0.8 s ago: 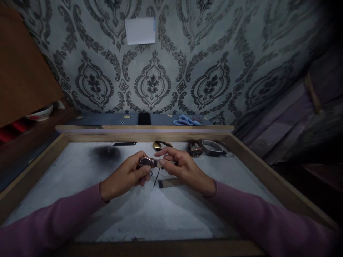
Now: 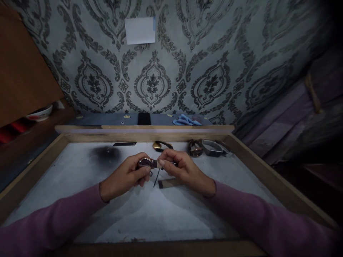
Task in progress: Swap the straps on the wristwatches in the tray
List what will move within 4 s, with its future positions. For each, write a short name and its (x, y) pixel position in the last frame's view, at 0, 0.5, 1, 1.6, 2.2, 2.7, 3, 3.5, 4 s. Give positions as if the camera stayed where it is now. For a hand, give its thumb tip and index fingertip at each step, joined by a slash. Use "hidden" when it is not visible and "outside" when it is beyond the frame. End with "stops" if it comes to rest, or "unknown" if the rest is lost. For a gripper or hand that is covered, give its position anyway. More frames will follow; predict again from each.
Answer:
right hand: (158, 160)/(161, 166) (158, 161)/(162, 168) (158, 162)/(162, 170) (157, 163)/(162, 169) (157, 165)/(161, 171) (156, 166)/(157, 171) stops

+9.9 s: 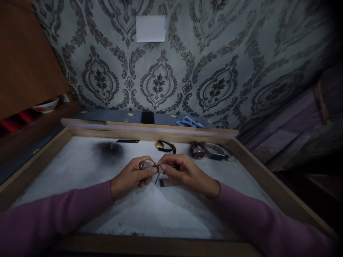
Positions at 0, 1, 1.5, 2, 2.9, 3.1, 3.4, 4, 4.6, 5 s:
right hand: (158, 166)/(160, 173) (158, 165)/(160, 172) (159, 165)/(160, 172) (158, 165)/(159, 171) (158, 163)/(160, 169) (159, 164)/(160, 170) (159, 164)/(162, 170) (160, 166)/(161, 169) (161, 165)/(160, 168) (162, 164)/(158, 166)

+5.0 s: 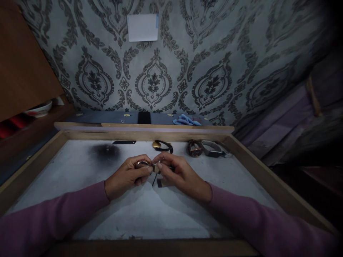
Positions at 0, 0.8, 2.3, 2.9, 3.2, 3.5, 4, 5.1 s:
left hand: (156, 168)/(151, 171) (156, 166)/(150, 171) (152, 159)/(147, 172) (155, 171)/(149, 171) (154, 170)/(149, 170) (154, 169)/(149, 170) stops
right hand: (158, 164)/(154, 167) (157, 164)/(154, 166) (153, 164)/(159, 168) (155, 165)/(156, 167) (154, 167)/(159, 169) (154, 167)/(158, 170) (155, 163)/(153, 162) (161, 157)/(164, 157)

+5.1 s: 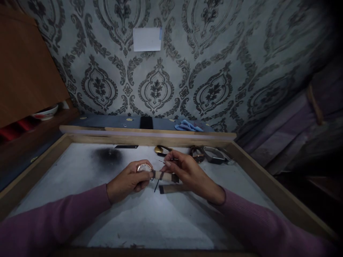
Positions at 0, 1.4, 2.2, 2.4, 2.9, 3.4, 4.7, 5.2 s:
thin metal pin tool: (163, 162) (159, 165) (157, 170) (157, 171) (157, 171) (157, 172) (159, 174) (159, 174)
right hand: (163, 162)/(166, 163) (158, 166)/(165, 173) (157, 171)/(164, 178) (157, 171)/(164, 179) (157, 172)/(164, 179) (156, 172)/(161, 182) (158, 175)/(165, 188) (158, 175)/(166, 188)

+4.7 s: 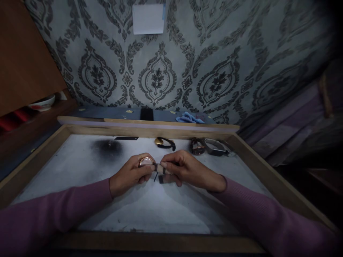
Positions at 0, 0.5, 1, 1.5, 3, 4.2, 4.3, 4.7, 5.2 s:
right hand: (158, 165)/(165, 178) (158, 165)/(166, 178) (157, 163)/(161, 174) (156, 163)/(161, 175) (156, 163)/(160, 173) (158, 163)/(164, 176) (158, 163)/(163, 175) (157, 162)/(164, 175) (158, 161)/(166, 174)

